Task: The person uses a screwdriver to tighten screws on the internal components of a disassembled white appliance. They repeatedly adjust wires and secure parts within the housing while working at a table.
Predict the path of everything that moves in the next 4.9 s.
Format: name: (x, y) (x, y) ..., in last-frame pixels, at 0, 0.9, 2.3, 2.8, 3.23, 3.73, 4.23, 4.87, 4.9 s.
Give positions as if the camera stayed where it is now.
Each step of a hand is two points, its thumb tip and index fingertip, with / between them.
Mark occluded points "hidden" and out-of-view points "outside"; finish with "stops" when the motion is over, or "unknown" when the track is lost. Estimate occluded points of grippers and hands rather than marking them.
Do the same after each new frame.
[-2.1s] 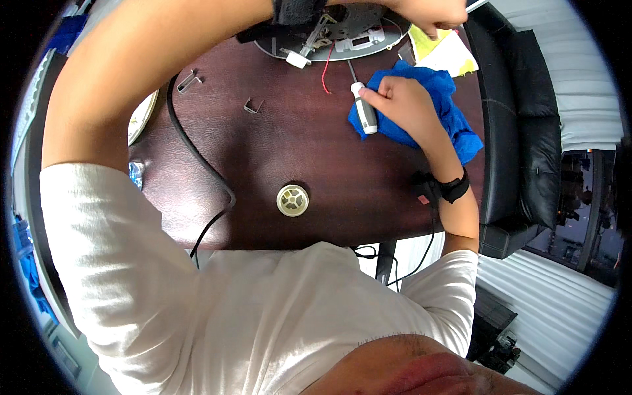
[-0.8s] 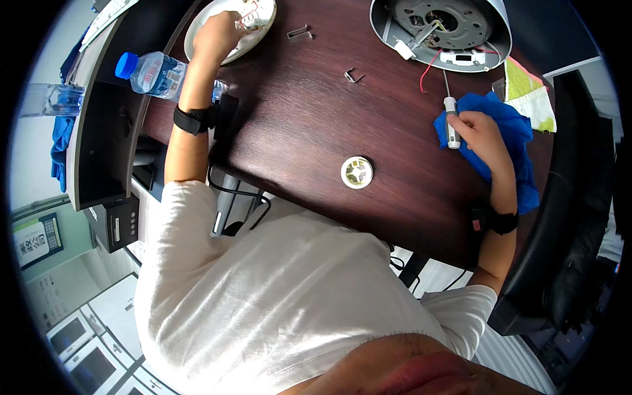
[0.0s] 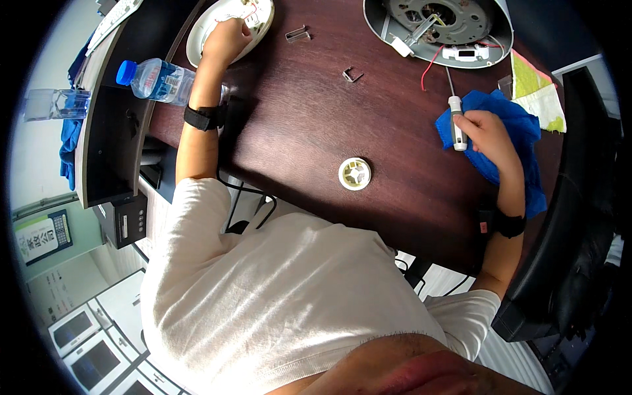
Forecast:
white appliance housing with metal interior: (438, 19) (438, 19) (438, 19) (438, 19) (438, 19) (438, 19) (433, 21) (427, 8) (425, 8)
left hand: (246, 36)/(244, 34) (240, 33)/(237, 31) (308, 26)/(314, 18) (450, 85)/(464, 67) (450, 83)/(461, 67) (451, 83)/(467, 55) (417, 16)/(423, 17) outside outside
right hand: (453, 116)/(463, 135) (454, 116)/(465, 136) (449, 116)/(461, 137) (446, 116)/(457, 133) (454, 88)/(455, 94) (460, 71)/(464, 73) (452, 66)/(464, 70) (457, 69)/(471, 76) (458, 69)/(471, 76)

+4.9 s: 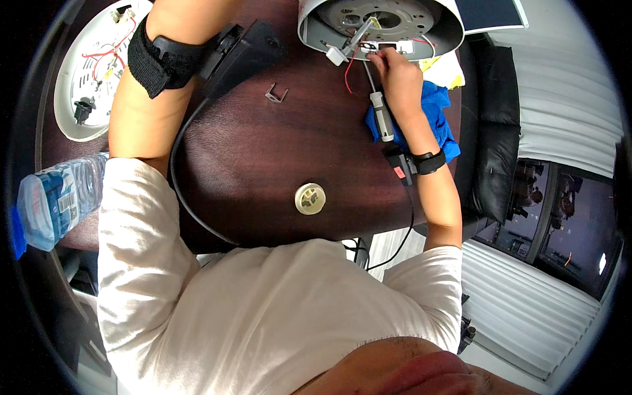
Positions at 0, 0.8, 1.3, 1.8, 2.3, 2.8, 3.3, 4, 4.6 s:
gray and white screwdriver: (378, 104) (378, 104) (378, 104) (378, 104) (379, 103) (400, 119) (400, 114) stops
right hand: (369, 56)/(382, 60) (373, 57)/(377, 54) (371, 55)/(379, 51) (375, 65)/(384, 63) (369, 123)/(384, 115) (396, 135)/(402, 128) (394, 128)/(400, 122) stops

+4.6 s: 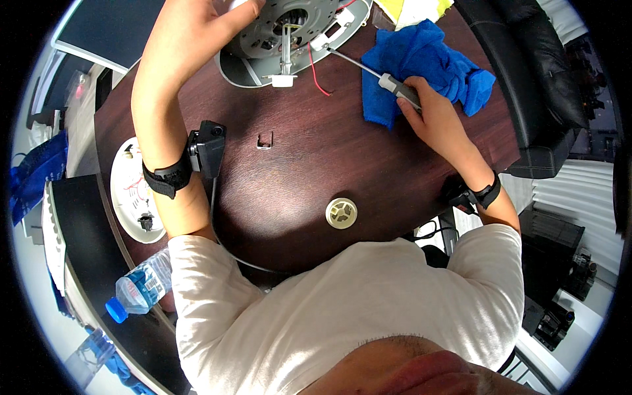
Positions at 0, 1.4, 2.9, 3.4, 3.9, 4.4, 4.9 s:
gray and white screwdriver: (389, 83) (385, 82) (381, 89) (389, 77) (389, 83) (395, 64) (407, 90)
white appliance housing with metal interior: (292, 31) (294, 31) (296, 33) (289, 38) (284, 42) stops
right hand: (398, 100)/(405, 83) (396, 102)/(403, 81) (390, 102)/(391, 103) (401, 94)/(409, 77) (393, 98)/(394, 97) (412, 80)/(412, 62) (404, 85)/(414, 69)

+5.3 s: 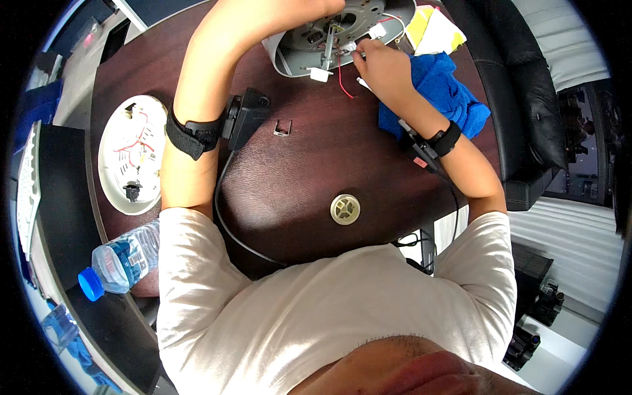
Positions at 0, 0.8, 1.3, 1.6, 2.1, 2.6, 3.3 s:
gray and white screwdriver: (403, 123) hidden hidden (407, 122) (400, 101) (396, 98) (393, 99)
right hand: (353, 53)/(363, 50) (351, 54)/(363, 55) (350, 56)/(361, 54) (397, 113)/(415, 104) (398, 106)/(399, 107) (394, 100)/(398, 105) (393, 98)/(394, 103)

